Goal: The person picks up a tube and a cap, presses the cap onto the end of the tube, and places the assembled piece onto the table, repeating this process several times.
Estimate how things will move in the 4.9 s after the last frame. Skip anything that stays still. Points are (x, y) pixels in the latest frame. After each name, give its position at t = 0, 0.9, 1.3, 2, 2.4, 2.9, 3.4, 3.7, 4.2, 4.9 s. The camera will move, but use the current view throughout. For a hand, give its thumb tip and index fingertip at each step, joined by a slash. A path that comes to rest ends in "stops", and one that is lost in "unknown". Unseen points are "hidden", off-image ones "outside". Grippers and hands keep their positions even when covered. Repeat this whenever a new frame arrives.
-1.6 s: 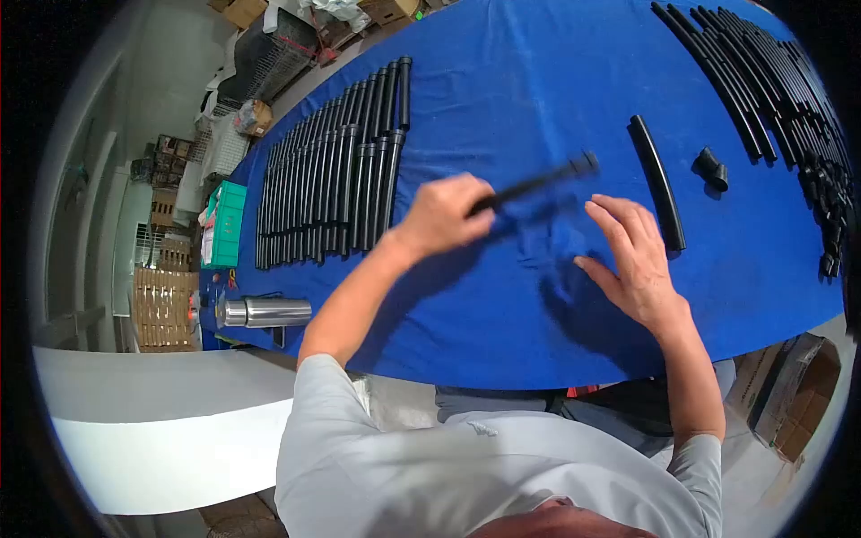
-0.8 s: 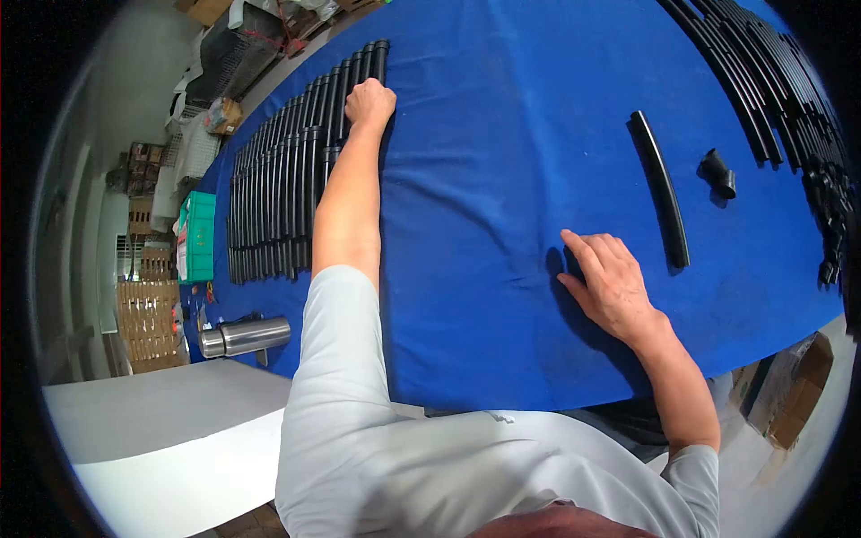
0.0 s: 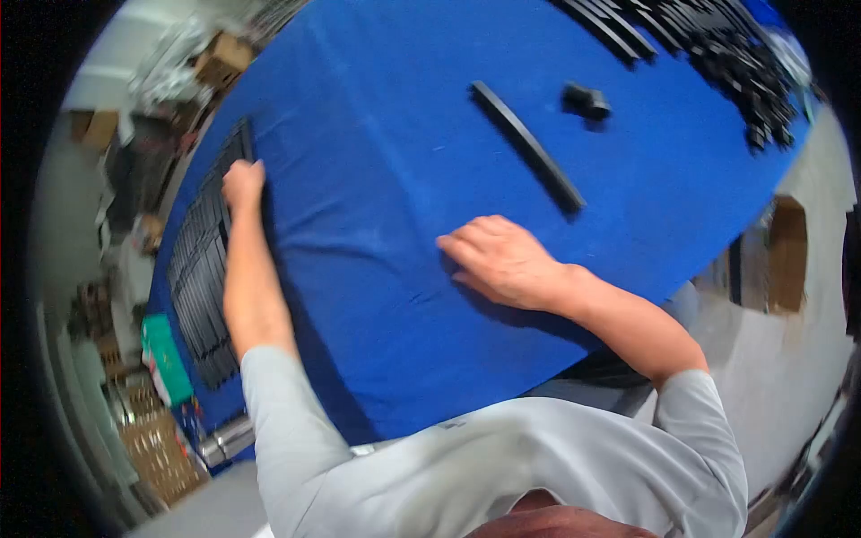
black plastic tube: (529, 147) (522, 152) (462, 243) (437, 321) (440, 342) (443, 374) (445, 378) (416, 317) (390, 338) (458, 396)
left hand: (259, 161)/(248, 168) (558, 157)/(528, 137) (461, 233)/(458, 215) (453, 345)/(433, 315) (449, 374)/(438, 344) (459, 397)/(436, 368) (442, 409)/(451, 368) (342, 384)/(337, 343) (419, 372)/(403, 335) (456, 416)/(458, 377)
right hand: (464, 278)/(448, 245) (601, 113)/(622, 69) (516, 213)/(484, 165) (447, 365)/(451, 341) (464, 380)/(425, 344) (463, 404)/(455, 381) (466, 394)/(452, 384) (470, 308)/(456, 292) (459, 367)/(430, 311) (482, 426)/(458, 409)

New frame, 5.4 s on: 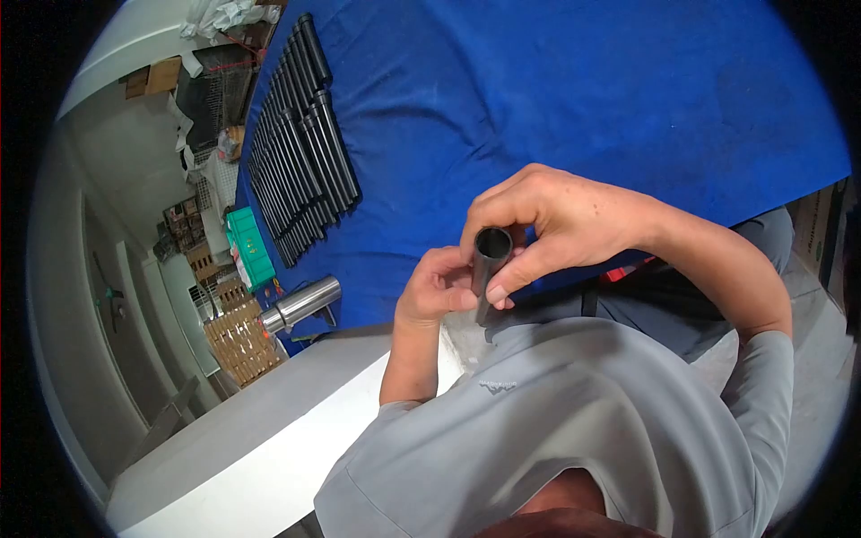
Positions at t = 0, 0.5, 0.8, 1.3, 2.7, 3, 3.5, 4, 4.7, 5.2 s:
black plastic tube: (488, 272) (421, 189) (471, 57) (469, 63) (429, 97) (431, 95) (432, 99) (434, 100) (437, 96) (465, 64)
black plastic cap: outside outside outside outside (531, 78) (534, 82) (533, 87) (535, 89) (544, 92) hidden
left hand: (467, 306)/(503, 255) (401, 221)/(399, 159) (481, 64)/(484, 31) (478, 59)/(479, 42) (462, 86)/(440, 72) (468, 85)/(445, 74) (468, 85)/(450, 80) (474, 85)/(459, 81) (464, 83)/(463, 81) (437, 61)/(442, 49)
right hand: (497, 300)/(487, 275) (489, 155)/(485, 134) (526, 62)/(533, 42) outside (523, 93)/(514, 76) (524, 98)/(521, 77) (525, 104)/(524, 80) (528, 105)/(527, 80) (519, 111)/(519, 79) (535, 82)/(544, 68)

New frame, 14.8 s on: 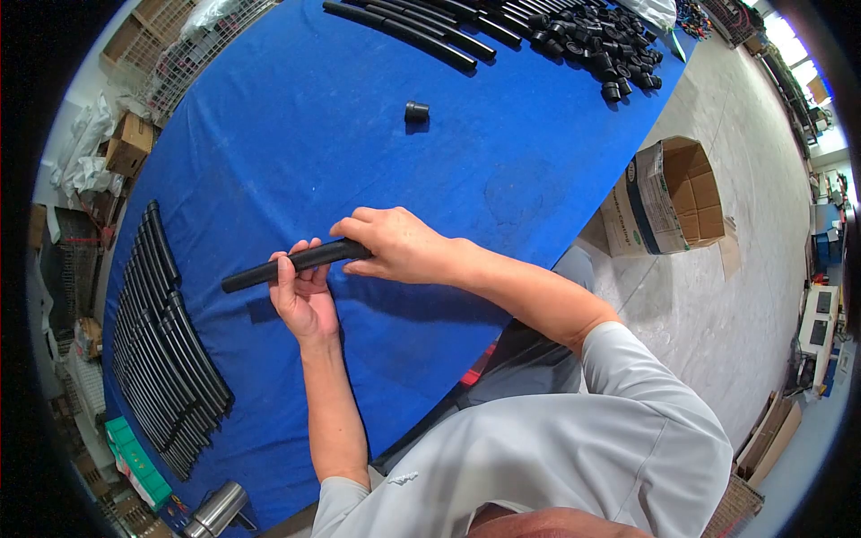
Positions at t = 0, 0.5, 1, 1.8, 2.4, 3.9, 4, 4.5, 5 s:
black plastic tube: (296, 262) (296, 261) (296, 262) (287, 261) (286, 277) (200, 337) stops
black plastic cap: (361, 249) (359, 248) (362, 246) (367, 238) (369, 249) (177, 288) stops
left hand: (280, 262)/(283, 251) (279, 260)/(283, 249) (280, 261)/(281, 251) (284, 252)/(287, 252) (305, 287)/(283, 253) (200, 325)/(186, 328) (200, 324)/(186, 322) (253, 229)/(238, 226) (326, 153)/(303, 140)
right hand: (348, 268)/(342, 237) (346, 273)/(343, 240) (348, 269)/(344, 239) (357, 261)/(336, 233) (344, 271)/(355, 264) (340, 236)/(333, 197) (345, 234)/(340, 196) (350, 225)/(350, 194) (441, 55)/(450, 45)

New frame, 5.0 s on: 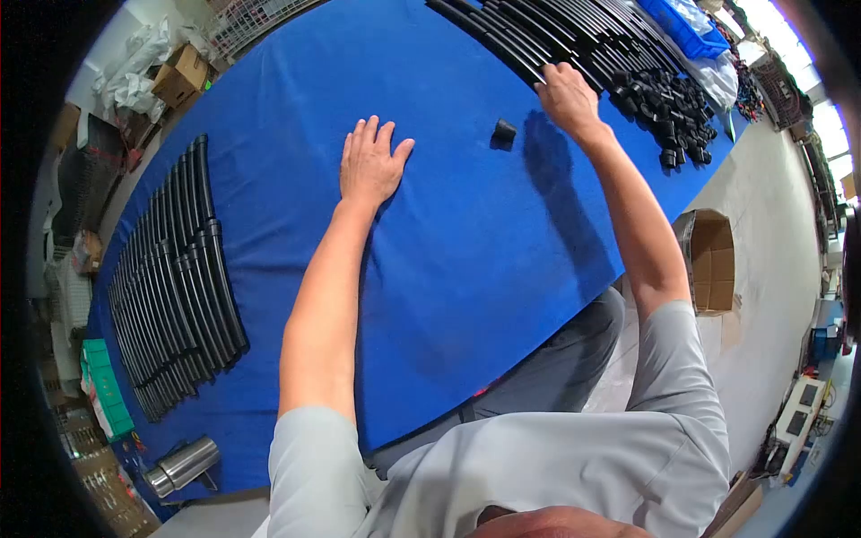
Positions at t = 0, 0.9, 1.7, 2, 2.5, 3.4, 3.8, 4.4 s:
black plastic cap: (503, 132) (503, 132) (504, 143) (467, 266) stops
black plastic tube: (514, 59) (495, 86) (498, 90) (498, 90) (498, 90) (498, 90) (496, 89) (442, 130)
black plastic tube: hidden hidden hidden hidden (535, 35) (508, 76) (504, 78) (450, 118)
left hand: (409, 142)/(387, 122) (410, 143)/(387, 123) (411, 142)/(386, 121) (409, 142)/(387, 122) (410, 144)/(387, 122) (410, 144)/(388, 122) (409, 144)/(386, 122) (427, 161)/(419, 116)
right hand: (538, 85)/(547, 78) (526, 118)/(535, 111) (499, 154)/(507, 138) (468, 287)/(475, 264) (562, 48)/(563, 38) (541, 102)/(549, 94) (516, 95)/(528, 84) (475, 95)/(498, 79)

